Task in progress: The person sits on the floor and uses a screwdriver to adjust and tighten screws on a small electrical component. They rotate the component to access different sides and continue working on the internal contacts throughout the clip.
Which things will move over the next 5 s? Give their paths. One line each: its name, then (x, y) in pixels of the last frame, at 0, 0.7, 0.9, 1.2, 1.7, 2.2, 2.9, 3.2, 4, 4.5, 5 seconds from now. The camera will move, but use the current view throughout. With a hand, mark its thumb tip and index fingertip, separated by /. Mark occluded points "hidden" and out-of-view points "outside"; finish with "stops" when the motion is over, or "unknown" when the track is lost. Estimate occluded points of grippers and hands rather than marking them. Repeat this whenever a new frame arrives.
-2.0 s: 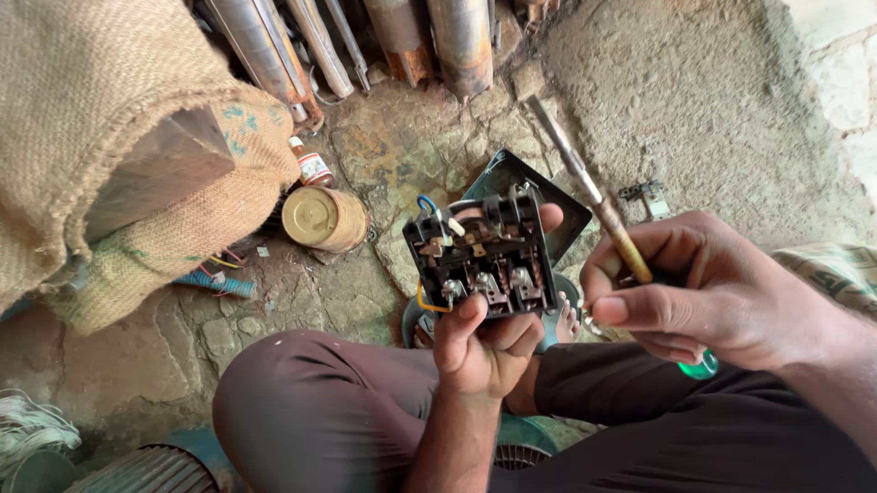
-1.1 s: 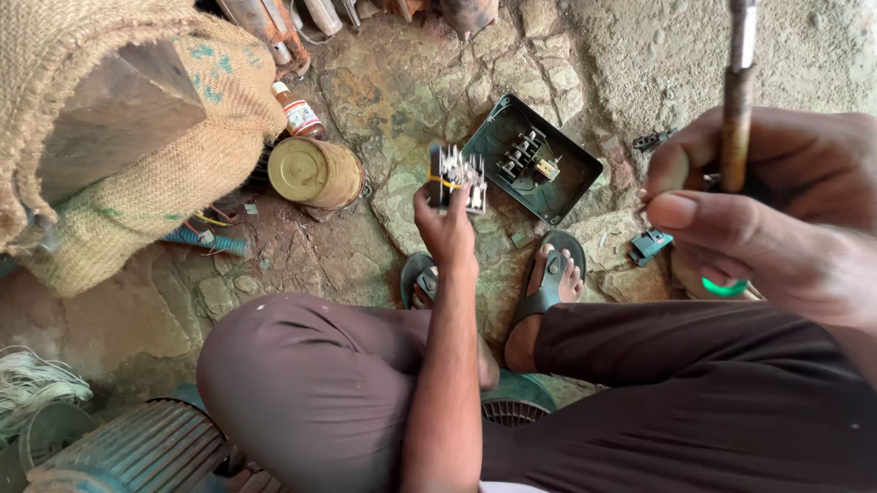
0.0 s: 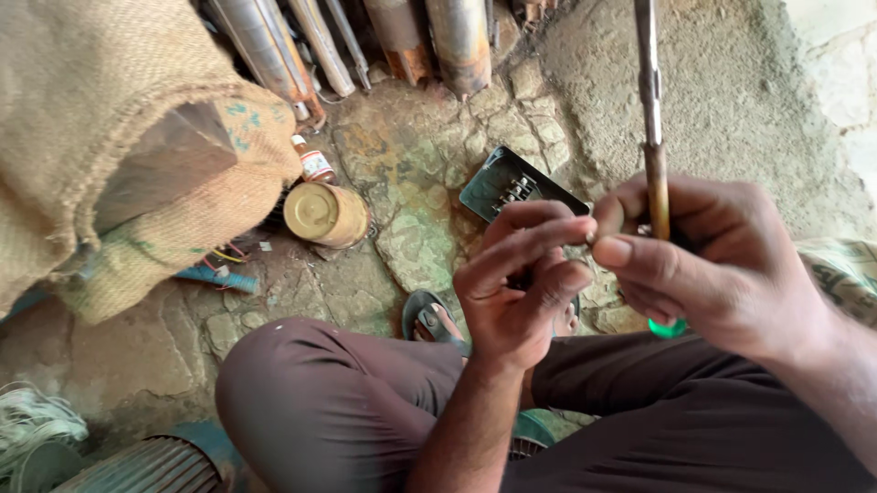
green-handled screwdriver: (656, 178) (628, 205) (669, 204) (763, 171) (706, 293) (740, 290) (752, 258) (705, 228) (714, 238) stops
small metal contact piece: (591, 238) (519, 283) (506, 280) (491, 270) (538, 277) (579, 282) (535, 247) (505, 256) (526, 265) stops
left hand: (585, 269)/(577, 225) (533, 302)/(523, 253) (516, 303)/(508, 249) (500, 288)/(488, 239) (537, 303)/(537, 248) (577, 311)/(575, 258) (533, 270)/(540, 241) (500, 273)/(508, 251) (521, 281)/(529, 259) (525, 284)/(531, 259) (527, 287)/(532, 262)
right hand: (619, 250)/(597, 248) (659, 234)/(610, 182) (715, 249)/(642, 177) (781, 235)/(749, 228) (779, 278)/(739, 276) (832, 281)/(772, 295) (777, 290)/(747, 249) (658, 234)/(683, 209) (654, 252)/(637, 231) (658, 253)/(646, 225) (657, 255)/(649, 231)

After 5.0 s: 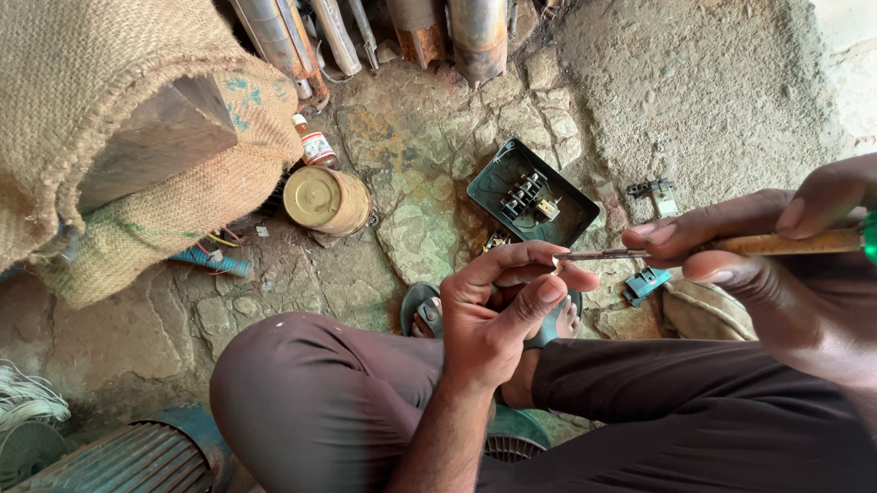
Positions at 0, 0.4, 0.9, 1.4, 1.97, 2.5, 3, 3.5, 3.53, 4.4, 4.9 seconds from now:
green-handled screwdriver: (767, 245) (765, 249) (770, 246) (764, 250) (764, 260) (770, 274) (773, 274) (774, 275) (773, 279) (768, 283) (768, 284)
right hand: (696, 257)/(690, 232) (695, 259)/(681, 237) (694, 259)/(687, 238) (699, 256)/(722, 223) (698, 262)/(707, 246) (698, 272)/(680, 261) (707, 282)/(693, 266) (695, 280)/(677, 269) (697, 283)/(686, 272) (697, 287)/(682, 278) (697, 289)/(693, 282)

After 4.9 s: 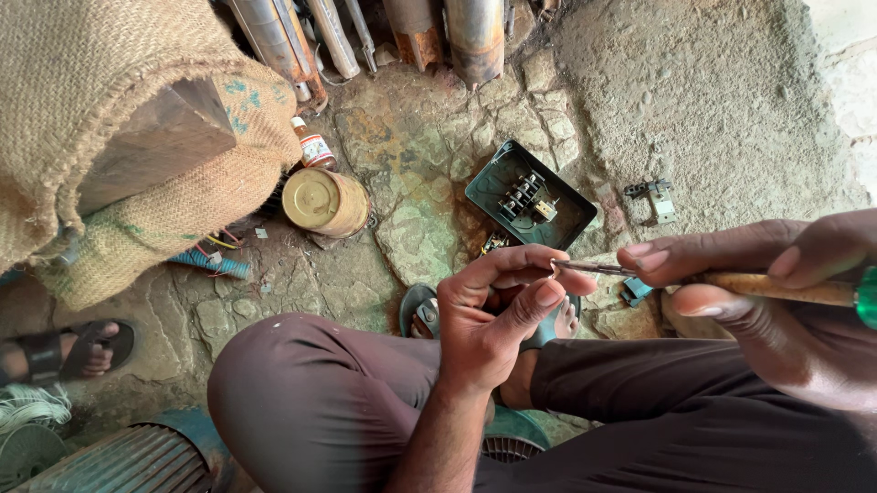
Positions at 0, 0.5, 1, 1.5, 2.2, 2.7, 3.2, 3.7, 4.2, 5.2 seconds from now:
green-handled screwdriver: (763, 285) (764, 288) (757, 284) (756, 274) (789, 286) (803, 287) (813, 291) (825, 316) (832, 342) (847, 343)
left hand: (552, 288)/(556, 260) (552, 289)/(558, 260) (548, 290)/(555, 261) (559, 290)/(567, 260) (547, 287)/(556, 259) (552, 288)/(559, 258) (552, 295)/(561, 263) (552, 302)/(561, 268) stops
right hand: (693, 290)/(690, 283) (696, 289)/(690, 280) (692, 280)/(672, 268) (713, 272)/(689, 260) (690, 284)/(660, 255) (702, 279)/(674, 259) (710, 298)/(677, 256) (730, 319)/(828, 225) (707, 310)/(820, 241) (750, 338)/(711, 316)

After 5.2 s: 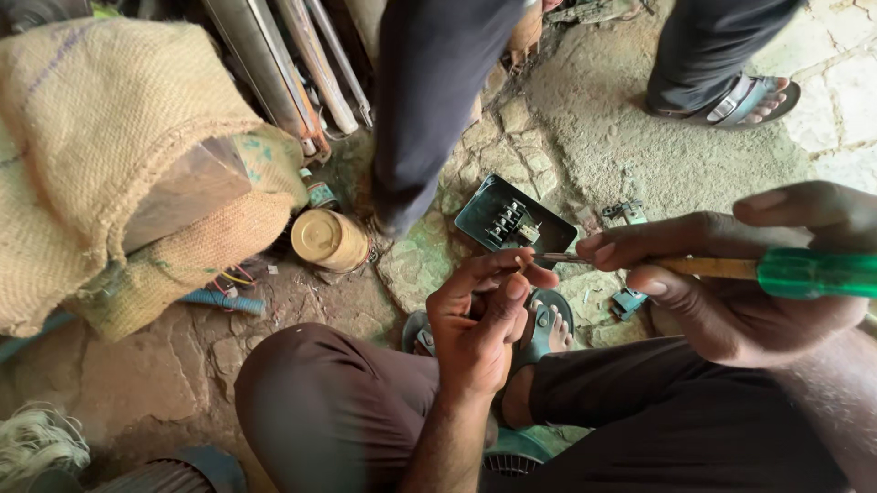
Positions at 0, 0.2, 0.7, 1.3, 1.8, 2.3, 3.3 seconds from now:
green-handled screwdriver: (729, 268) (725, 268) (710, 263) (726, 261) (721, 266) (729, 259) (726, 255)
right hand: (664, 280)/(630, 265) (644, 273)/(619, 273) (650, 294)/(615, 275) (612, 272)/(680, 198) (616, 274)/(687, 203) (627, 267)/(701, 199) (639, 275)/(644, 227)

